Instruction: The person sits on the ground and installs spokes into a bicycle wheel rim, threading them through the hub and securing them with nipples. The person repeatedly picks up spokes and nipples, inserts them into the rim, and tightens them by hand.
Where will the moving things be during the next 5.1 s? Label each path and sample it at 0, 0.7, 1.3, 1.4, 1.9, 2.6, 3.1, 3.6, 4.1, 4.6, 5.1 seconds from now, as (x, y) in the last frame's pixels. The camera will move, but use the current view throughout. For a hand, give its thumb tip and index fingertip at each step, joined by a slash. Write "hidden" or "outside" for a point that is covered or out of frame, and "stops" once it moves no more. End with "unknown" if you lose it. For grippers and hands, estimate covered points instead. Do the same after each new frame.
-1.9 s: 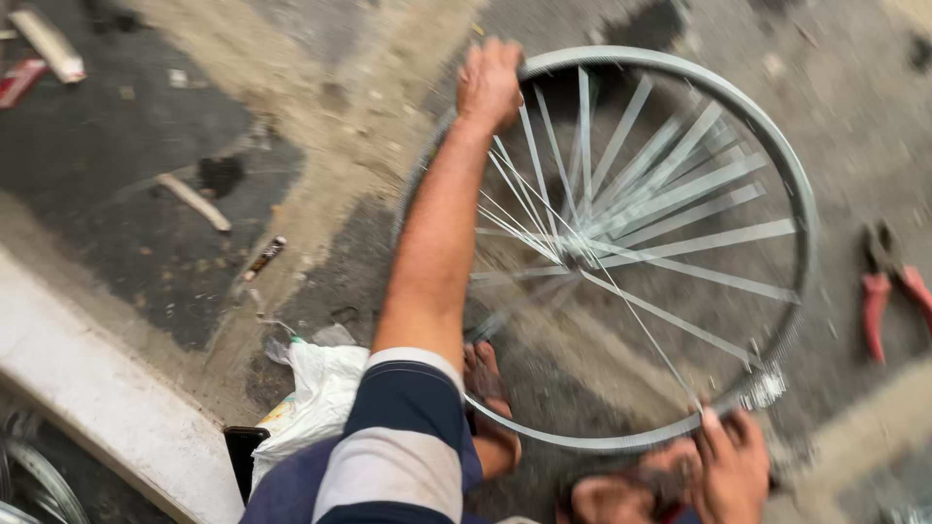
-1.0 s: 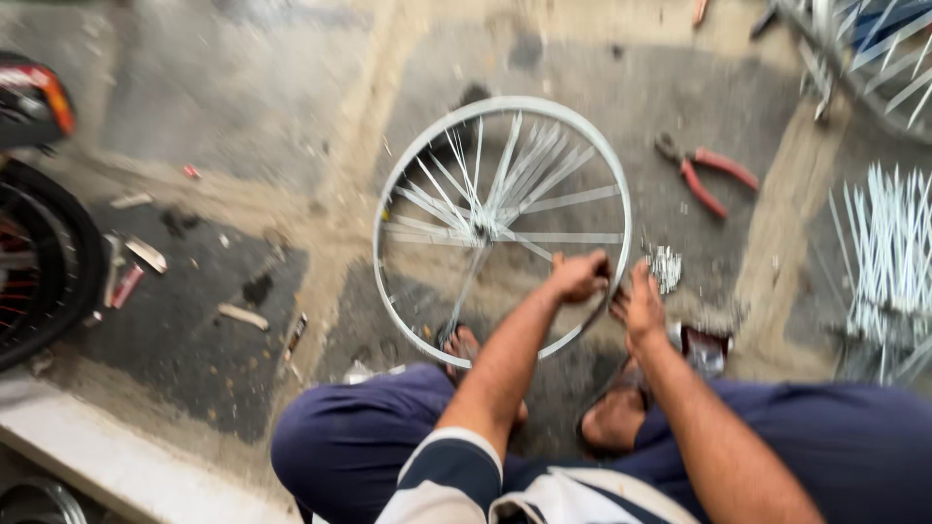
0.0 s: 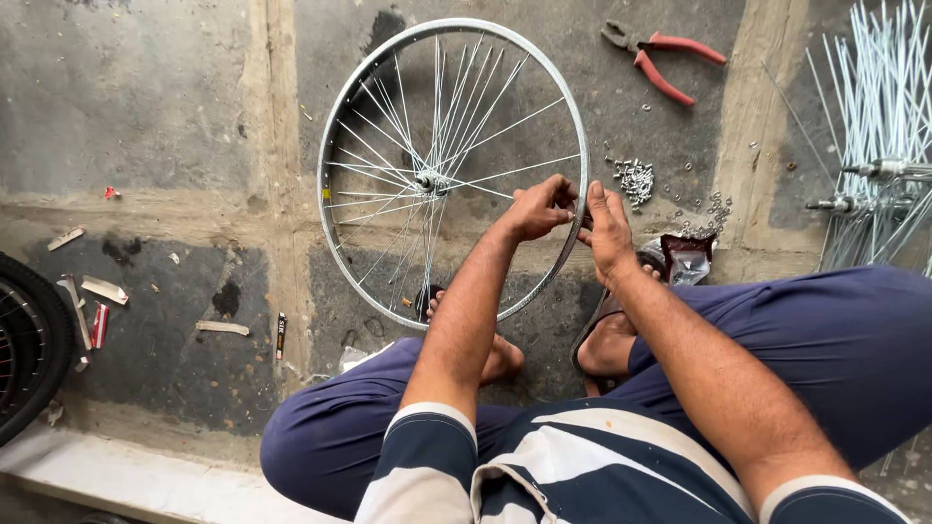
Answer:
silver spoked bicycle wheel: (441, 179) (435, 181) (430, 181) (426, 179) (421, 181) (412, 189) (423, 175) (423, 169) (441, 179) (451, 179) (449, 166)
left hand: (573, 215)/(573, 194) (566, 162)/(564, 151) (563, 149)/(563, 155) (565, 156)/(566, 153) (560, 154)/(564, 149) (542, 157)/(533, 154) (428, 237)/(423, 242) (435, 228)/(435, 233) (488, 229)/(495, 227) (539, 262)/(529, 265) (577, 218)/(573, 222)
right hand: (600, 187)/(586, 193) (576, 203)/(589, 199) (563, 213)/(579, 196) (560, 213)/(578, 196) (556, 214)/(575, 194) (554, 215)/(572, 195) (551, 226)/(567, 208) (549, 237)/(564, 209) (560, 243)/(575, 218) (569, 243)/(578, 214) (695, 172)/(695, 159)

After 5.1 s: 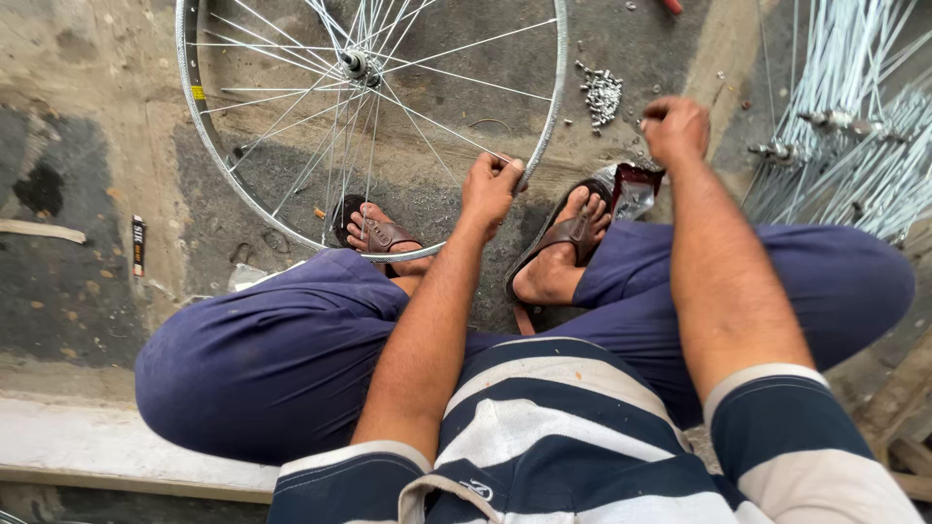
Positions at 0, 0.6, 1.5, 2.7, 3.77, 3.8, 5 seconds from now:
silver spoked bicycle wheel: (364, 67) (354, 59) (349, 49) (368, 76) (353, 54) (353, 51) (369, 49)
left hand: (520, 162)/(513, 164) (519, 154)/(511, 157) (518, 143)/(513, 146) (524, 117)/(520, 125) (543, 152)/(534, 123) (545, 156)/(536, 126) (539, 144)/(542, 123)
right hand: (644, 124)/(646, 108) (630, 108)/(628, 106) (573, 95)/(576, 103) (545, 135)/(560, 113) (552, 140)/(549, 133) (552, 141)/(549, 135) (549, 162)/(547, 150)

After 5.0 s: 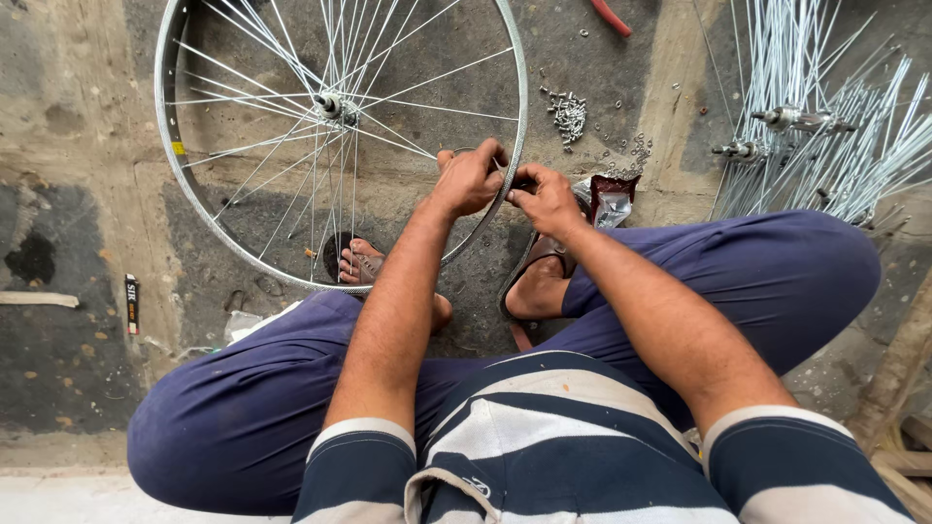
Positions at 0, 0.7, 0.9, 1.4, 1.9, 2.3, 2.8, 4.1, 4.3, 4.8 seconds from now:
silver spoked bicycle wheel: (336, 106) (324, 102) (326, 103) (321, 109) (317, 109) (314, 110) (341, 119) (367, 86) (356, 92) (351, 94)
left hand: (500, 177)/(501, 158) (490, 175)/(500, 154) (492, 172)/(498, 151) (487, 172)/(496, 153) (483, 173)/(495, 159) (481, 171)/(491, 158) (463, 145)/(457, 134) (511, 157)/(508, 150) (513, 139)/(509, 129) (508, 126)/(505, 123)
right hand: (511, 193)/(509, 182) (638, 133)/(646, 124) (636, 134)/(650, 125) (645, 137)/(653, 123) (579, 149)/(569, 141) (566, 151)/(564, 153) (538, 134)/(538, 130) (549, 168)/(547, 157) (535, 166)/(535, 154) (531, 140)/(541, 122)

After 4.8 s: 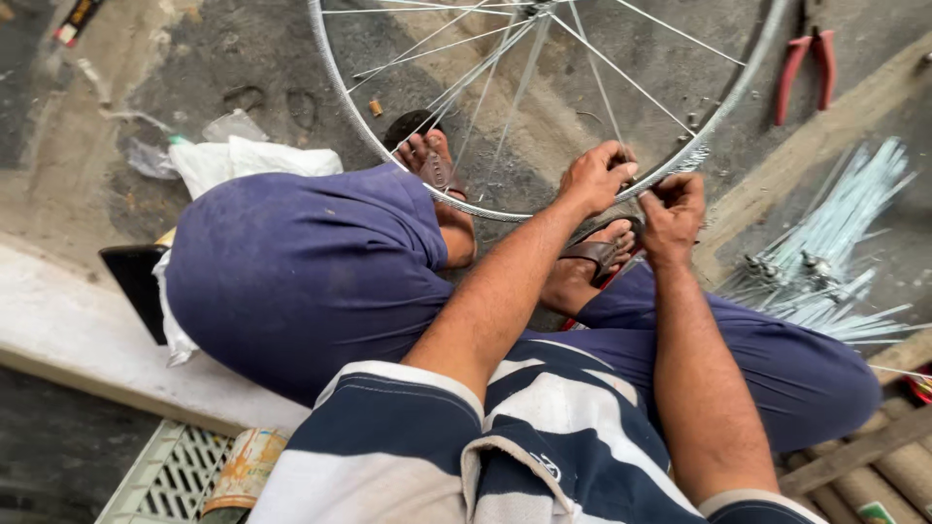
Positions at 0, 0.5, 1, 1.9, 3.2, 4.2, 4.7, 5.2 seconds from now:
silver spoked bicycle wheel: (545, 12) (540, 32) (544, 39) outside (549, 9) (574, 18) (579, 18) outside
left hand: (633, 164)/(628, 159) (636, 164)/(632, 159) (638, 168)/(633, 164) (635, 174)/(618, 147) (617, 178)/(603, 153) (623, 175)/(598, 161) (633, 186)/(632, 179) (541, 133)/(521, 104)
right hand: (640, 190)/(663, 185) (642, 192)/(670, 184) (642, 190)/(666, 191) (635, 197)/(640, 187) (608, 198)/(618, 185) (618, 216)/(632, 194) (617, 216)/(646, 186) (639, 183)/(679, 157)

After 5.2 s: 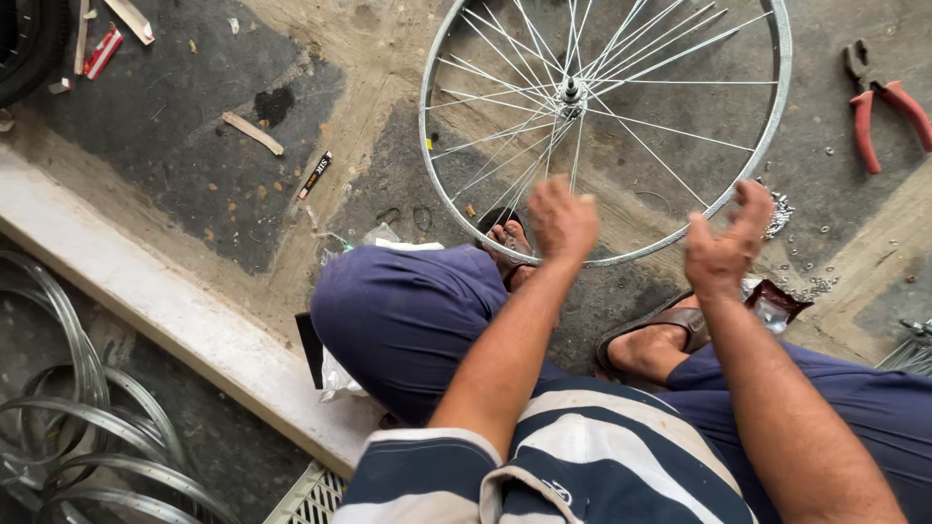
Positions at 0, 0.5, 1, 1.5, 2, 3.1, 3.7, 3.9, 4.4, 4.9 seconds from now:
silver spoked bicycle wheel: (585, 95) (589, 76) (596, 65) (587, 82) (600, 102) (589, 95) (568, 99) (567, 95) stops
small silver spoke nipple: hidden hidden hidden hidden hidden hidden hidden hidden (734, 173) (768, 167)
left hand: (586, 198)/(564, 181) (562, 163)/(562, 164) (577, 151)/(571, 153) (562, 169)/(554, 169) (622, 205)/(609, 195) (595, 226)/(580, 216) (613, 248)/(600, 248) (613, 244)/(600, 242) (615, 238)/(607, 240) (624, 236)/(614, 237)
right hand: (694, 219)/(726, 187) (582, 116)/(578, 108) (584, 114)/(574, 120) (629, 206)/(632, 198) (634, 237)/(629, 242) (816, 284)/(817, 271) (769, 215)/(767, 208) (759, 186)/(753, 180) (745, 155)/(742, 158) (780, 177)/(785, 153)

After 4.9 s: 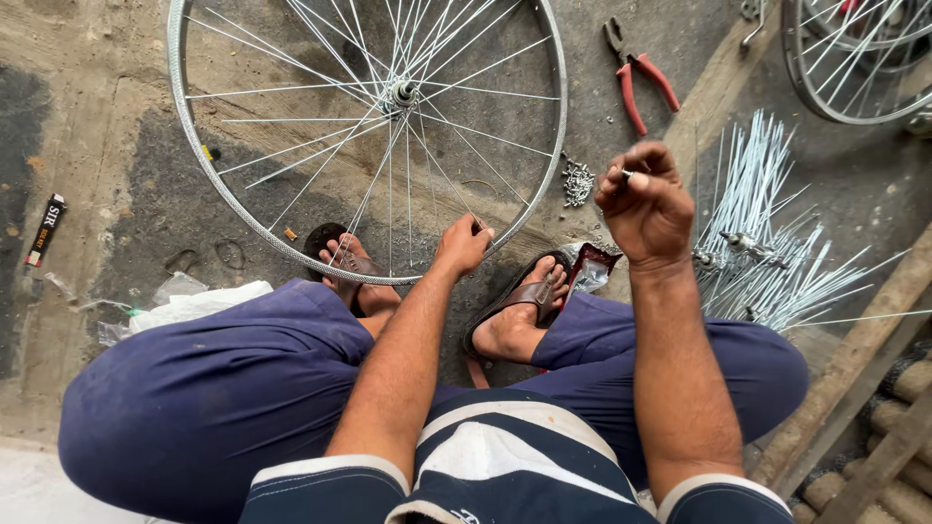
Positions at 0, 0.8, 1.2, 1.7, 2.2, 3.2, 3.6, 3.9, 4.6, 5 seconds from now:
silver spoked bicycle wheel: (389, 92) (383, 113) (379, 131) (377, 135) (372, 133) (390, 91) (394, 93) (394, 92) (404, 92) (404, 89)
small silver spoke nipple: (626, 173) (529, 241) (514, 229) (514, 227) (512, 229) hidden hidden hidden hidden hidden
left hand: (492, 231)/(482, 233) (503, 214)/(494, 207) (497, 208)/(490, 207) (498, 208)/(492, 205) (496, 212)/(492, 212) (525, 222)/(525, 206) (521, 226)/(530, 207) (522, 218)/(527, 214) (529, 221)/(536, 211) (519, 221)/(536, 206)
right hand: (637, 182)/(639, 159) (532, 242)/(531, 232) (519, 230)/(532, 220) (518, 228)/(534, 220) (516, 231)/(530, 220) (524, 234)/(527, 227) (525, 238)/(528, 230) (527, 240)/(527, 231) (558, 174)/(557, 173) (625, 222)/(629, 225)

